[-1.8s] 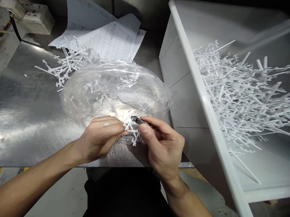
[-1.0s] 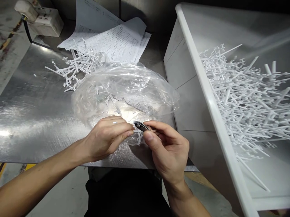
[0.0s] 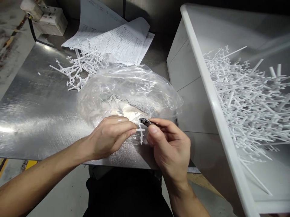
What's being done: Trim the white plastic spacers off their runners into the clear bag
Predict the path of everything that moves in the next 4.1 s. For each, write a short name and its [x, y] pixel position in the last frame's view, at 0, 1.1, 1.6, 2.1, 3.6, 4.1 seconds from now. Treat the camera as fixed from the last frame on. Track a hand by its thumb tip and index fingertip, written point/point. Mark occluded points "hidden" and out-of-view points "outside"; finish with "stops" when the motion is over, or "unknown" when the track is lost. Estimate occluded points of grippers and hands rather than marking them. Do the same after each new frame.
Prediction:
metal nail clipper: [149, 124] [155, 139] [152, 134] [147, 133] [148, 126] [149, 131]
white plastic spacer runner: [141, 131] [138, 125] [137, 123] [138, 122] [135, 119] [136, 122]
left hand: [136, 130]/[134, 135] [132, 124]/[132, 131] [132, 123]/[134, 128] [132, 124]/[133, 125] [129, 118]/[131, 121] [130, 122]/[132, 125]
right hand: [150, 124]/[151, 121] [151, 139]/[154, 133] [149, 133]/[150, 130] [148, 131]/[145, 141] [149, 124]/[146, 129] [147, 130]/[146, 131]

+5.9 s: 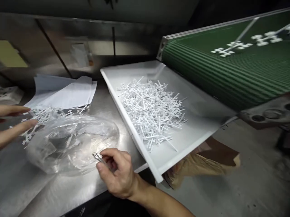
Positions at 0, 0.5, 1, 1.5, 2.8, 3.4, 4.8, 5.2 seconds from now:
metal nail clipper: [101, 160] [95, 166] [111, 157] [89, 155] [84, 137] [66, 112] [99, 121] [99, 133]
white plastic spacer runner: [232, 48] [243, 44] [84, 150] [88, 162] [83, 169] [48, 125] [93, 152] [100, 159]
clear plastic bag: [73, 145] [73, 145] [73, 145] [73, 145] [74, 149] [53, 133] [72, 140] [72, 140]
right hand: [94, 168]/[95, 157] [81, 179]/[92, 160] [111, 161]/[109, 156] [89, 158]/[89, 154] [76, 137]/[82, 139] [59, 119]/[73, 112] [98, 125]/[99, 123] [100, 136]/[100, 135]

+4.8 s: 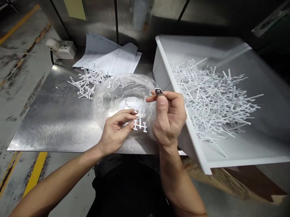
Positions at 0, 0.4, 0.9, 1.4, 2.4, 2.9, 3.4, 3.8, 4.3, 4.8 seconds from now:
metal nail clipper: [159, 93] [158, 105] [157, 111] [143, 112] [138, 120] [140, 118] stops
white plastic spacer runner: [140, 121] [142, 129] [138, 123] [128, 123] [132, 118] [134, 121] [135, 122] stops
left hand: [137, 123]/[139, 120] [135, 130]/[137, 130] [129, 121]/[134, 120] [123, 121]/[126, 121] [125, 119]/[129, 122] [127, 120]/[131, 122] [131, 120]/[132, 121] [130, 121]/[132, 121] [129, 122]/[131, 123] [127, 122]/[131, 125]
right hand: [159, 97]/[155, 96] [162, 109]/[157, 108] [154, 113]/[156, 109] [140, 112]/[141, 111] [134, 120]/[135, 118] [135, 118]/[136, 118] [136, 116]/[136, 118] [136, 114]/[137, 119] [137, 117]/[137, 117] [136, 117]/[137, 117]

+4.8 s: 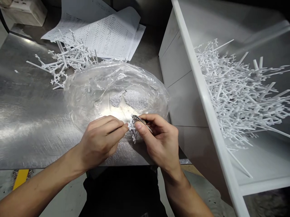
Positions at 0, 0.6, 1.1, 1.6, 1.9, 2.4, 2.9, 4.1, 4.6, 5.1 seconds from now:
metal nail clipper: [141, 122] [142, 122] [144, 125] [140, 131] [139, 130] [142, 125] [143, 125] [144, 121] stops
white plastic spacer runner: [132, 128] [132, 128] [128, 121] [126, 119] [126, 119] [126, 119] [127, 120] [131, 125] stops
left hand: [122, 127]/[127, 131] [121, 127]/[125, 135] [120, 121]/[123, 125] [120, 119]/[122, 123] [119, 119]/[123, 121] [119, 118]/[121, 122] [120, 120]/[122, 125] [120, 124]/[127, 128] [120, 124]/[127, 130] [121, 125]/[125, 132]
right hand: [136, 122]/[136, 121] [136, 121]/[136, 120] [137, 124]/[138, 124] [132, 130]/[133, 130] [132, 129]/[131, 129] [137, 124]/[138, 124] [136, 125]/[137, 123] [140, 121]/[141, 118] [139, 121]/[141, 119] [137, 121]/[138, 123]

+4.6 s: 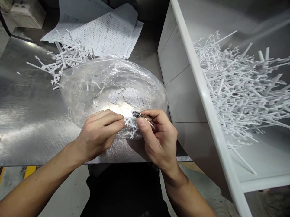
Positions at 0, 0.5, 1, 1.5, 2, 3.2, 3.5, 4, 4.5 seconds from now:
metal nail clipper: [142, 118] [141, 119] [145, 116] [140, 121] [140, 121] [139, 117] [144, 113] [147, 127] [146, 128]
left hand: [118, 121]/[125, 127] [119, 123]/[124, 130] [124, 124]/[128, 125] [122, 123]/[127, 127] [123, 123]/[127, 127] [124, 125]/[129, 127] [123, 122]/[128, 121] [122, 121]/[126, 124] [121, 120]/[126, 124]
right hand: [137, 118]/[139, 116] [135, 118]/[135, 120] [139, 111]/[138, 117] [134, 118]/[135, 119] [134, 119]/[134, 120] [135, 114]/[134, 117] [140, 117]/[143, 108] [143, 130]/[142, 122] [142, 129]/[141, 122]

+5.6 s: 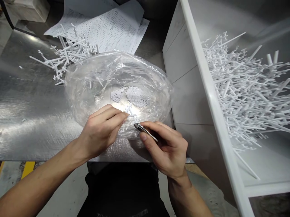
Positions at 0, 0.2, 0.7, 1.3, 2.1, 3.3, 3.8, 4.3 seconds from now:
metal nail clipper: [145, 131] [145, 130] [149, 126] [148, 129] [144, 130] [151, 145] [144, 139] [167, 139]
white plastic spacer runner: [132, 116] [132, 116] [134, 114] [82, 118] [8, 125] hidden hidden hidden
right hand: [139, 133]/[138, 126] [140, 132]/[138, 126] [145, 127]/[143, 121] [142, 129]/[142, 122] [139, 130]/[142, 122] [144, 151]/[148, 138] [134, 153]/[139, 135] [162, 147]/[161, 134]

